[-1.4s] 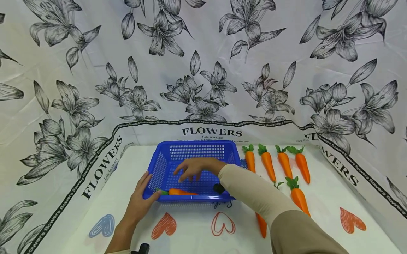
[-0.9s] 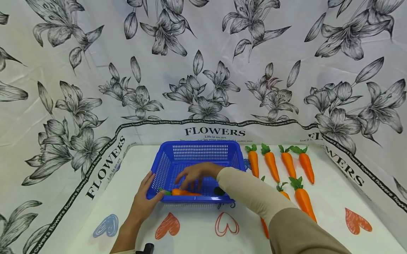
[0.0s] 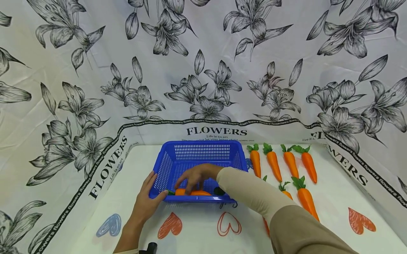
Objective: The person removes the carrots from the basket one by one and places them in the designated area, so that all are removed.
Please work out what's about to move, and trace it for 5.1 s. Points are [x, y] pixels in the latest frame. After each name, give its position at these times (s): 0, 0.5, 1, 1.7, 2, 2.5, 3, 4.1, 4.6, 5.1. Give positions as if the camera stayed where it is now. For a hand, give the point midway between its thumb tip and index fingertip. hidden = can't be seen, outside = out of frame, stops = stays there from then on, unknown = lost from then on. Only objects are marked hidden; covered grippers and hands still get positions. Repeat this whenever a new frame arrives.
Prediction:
orange toy carrot with green leaves: [189, 193] [191, 188] [191, 182] [196, 172] [198, 169] [202, 169] [214, 171] [252, 168] [271, 164] [290, 165]
right hand: [175, 194] [176, 188] [176, 180] [180, 167] [182, 163] [187, 161] [203, 159] [243, 156] [266, 153] [286, 152]

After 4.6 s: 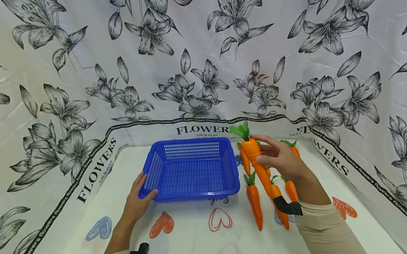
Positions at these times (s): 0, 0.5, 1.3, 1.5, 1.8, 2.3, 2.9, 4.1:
orange toy carrot with green leaves: [257, 159] [275, 159] [299, 160] [306, 161] [311, 165] [316, 171] [315, 185] hidden
right hand: [251, 147] [270, 146] [296, 147] [302, 149] [309, 152] [313, 159] [310, 173] unknown

